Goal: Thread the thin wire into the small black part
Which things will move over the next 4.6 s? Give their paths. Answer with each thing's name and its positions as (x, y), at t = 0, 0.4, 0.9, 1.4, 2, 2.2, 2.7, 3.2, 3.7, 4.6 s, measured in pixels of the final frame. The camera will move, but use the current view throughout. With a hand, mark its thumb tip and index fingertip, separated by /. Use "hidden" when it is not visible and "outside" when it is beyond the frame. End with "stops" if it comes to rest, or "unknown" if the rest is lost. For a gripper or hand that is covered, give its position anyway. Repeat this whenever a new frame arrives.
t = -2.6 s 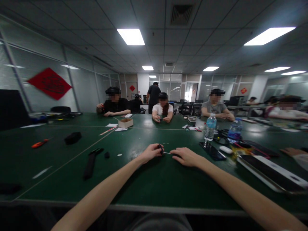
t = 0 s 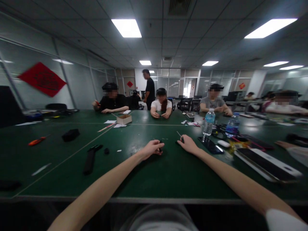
dark-handled screwdriver: (181, 137) (176, 142) (173, 145) (173, 145) (174, 145) stops
left hand: (164, 145)/(163, 146) (167, 151)/(166, 149) (169, 153)/(167, 152) (169, 154)/(166, 153) (168, 155)/(167, 153) (168, 155)/(167, 153) (167, 153)/(166, 148) (167, 153)/(165, 146) (168, 151)/(167, 147) (167, 150)/(168, 147)
right hand: (179, 142)/(182, 141) (176, 146)/(177, 145) (169, 151)/(170, 150) (169, 151)/(172, 150) (169, 151)/(171, 150) (169, 151)/(170, 149) (169, 150)/(171, 150) stops

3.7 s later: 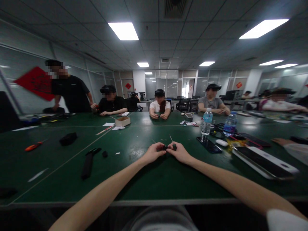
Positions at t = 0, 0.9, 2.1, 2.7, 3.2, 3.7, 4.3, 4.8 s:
dark-handled screwdriver: (174, 144) (174, 144) (174, 144) (172, 153) (171, 156) (171, 155) (169, 157) (171, 149)
black plastic housing with thin wire: (163, 148) (163, 148) (163, 148) (162, 152) (161, 154) (162, 155) (162, 154) (163, 150)
left hand: (166, 152)/(166, 148) (166, 150)/(167, 148) (166, 151)/(166, 149) (164, 147)/(166, 147) (164, 150)/(165, 152) (166, 150)/(166, 157) (163, 144)/(166, 153) (166, 149)/(166, 147)
right hand: (169, 150)/(172, 150) (169, 150)/(172, 149) (169, 151)/(172, 150) (168, 155)/(171, 155) (168, 157)/(167, 158) (166, 160)/(170, 159) (168, 160)/(167, 160) (168, 152)/(170, 152)

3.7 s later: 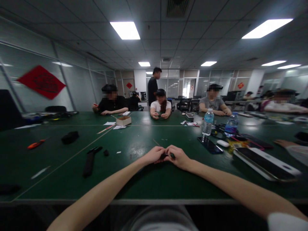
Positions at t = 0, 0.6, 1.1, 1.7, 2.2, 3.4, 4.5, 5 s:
dark-handled screwdriver: (172, 155) (170, 157) (172, 149) (171, 151) (172, 149) (174, 149) (171, 150) (190, 134)
black plastic housing with thin wire: (163, 155) (163, 154) (164, 150) (164, 150) (163, 148) (161, 146) (159, 144) (159, 148)
left hand: (167, 150)/(167, 156) (164, 144)/(167, 153) (167, 149)/(167, 147) (165, 152)/(167, 146) (166, 149)/(167, 146) (162, 145)/(164, 144) (161, 144)/(162, 146) (162, 145)/(162, 146)
right hand: (166, 160)/(170, 158) (168, 160)/(168, 160) (169, 152)/(170, 152) (169, 154)/(170, 154) (167, 154)/(170, 150) (174, 151)/(172, 151) (170, 149)/(170, 153) (186, 135)/(189, 138)

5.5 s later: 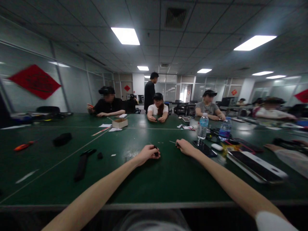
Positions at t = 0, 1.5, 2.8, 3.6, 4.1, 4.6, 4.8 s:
dark-handled screwdriver: (176, 144) (172, 144) (171, 144) (171, 142) (168, 136) (165, 139) (165, 139)
black plastic housing with thin wire: (156, 152) (162, 149) (155, 142) (155, 141) (155, 134) stops
left hand: (159, 149)/(159, 150) (165, 151)/(168, 151) (156, 141)/(157, 141) (155, 139)/(157, 140) (156, 132)/(157, 132) stops
right hand: (180, 147)/(178, 146) (166, 154)/(171, 150) (170, 146)/(171, 147) (170, 142)/(171, 143) (168, 136)/(167, 136) (166, 140)/(164, 139) (166, 140)/(164, 139)

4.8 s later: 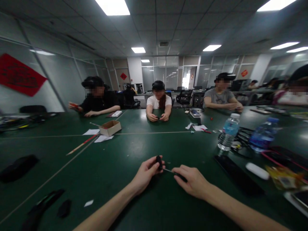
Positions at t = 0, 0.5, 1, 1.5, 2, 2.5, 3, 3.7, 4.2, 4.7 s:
dark-handled screwdriver: (176, 174) (177, 175) (176, 176) (176, 174) (176, 174) (176, 175) (178, 176) (169, 191) (172, 188) (174, 186)
black plastic housing with thin wire: (159, 163) (160, 167) (161, 168) (159, 166) (159, 166) (159, 167) (158, 167) (156, 174) (155, 176) (157, 174)
left hand: (160, 163)/(162, 157) (162, 167)/(165, 162) (162, 167)/(166, 165) (161, 165)/(164, 164) (160, 165)/(164, 165) (160, 165)/(163, 164) (161, 166)/(163, 167) (156, 164)/(160, 174) (153, 165)/(162, 173) (153, 164)/(163, 174)
right hand: (179, 177)/(173, 172) (178, 180)/(173, 175) (179, 181)/(173, 177) (178, 178)/(174, 177) (178, 178)/(174, 176) (178, 179)/(174, 177) (178, 180)/(175, 177) (170, 196)/(166, 193) (172, 192)/(169, 190) (175, 189)/(172, 189)

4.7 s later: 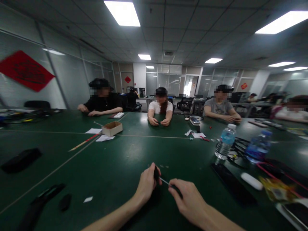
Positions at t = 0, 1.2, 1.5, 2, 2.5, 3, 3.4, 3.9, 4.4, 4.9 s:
dark-handled screwdriver: (171, 186) (169, 191) (164, 193) (175, 171) (171, 173) (179, 172) stops
small black plastic part: hidden hidden hidden (161, 177) (166, 177) (171, 177) (170, 178) stops
left hand: (153, 165)/(161, 175) (152, 167)/(158, 182) (149, 166)/(155, 179) (151, 166)/(158, 180) (153, 166)/(158, 177) (165, 173)/(164, 178) (169, 176)/(166, 178) (168, 180)/(166, 178) (168, 182)/(166, 179) (167, 179)/(166, 178)
right hand: (172, 189)/(170, 189) (167, 193)/(167, 199) (162, 193)/(162, 201) (176, 173)/(173, 178) (166, 184)/(170, 179) (173, 179)/(174, 177) (172, 179)/(173, 179) (172, 179)/(174, 180) (171, 182)/(174, 182) (171, 181)/(173, 178)

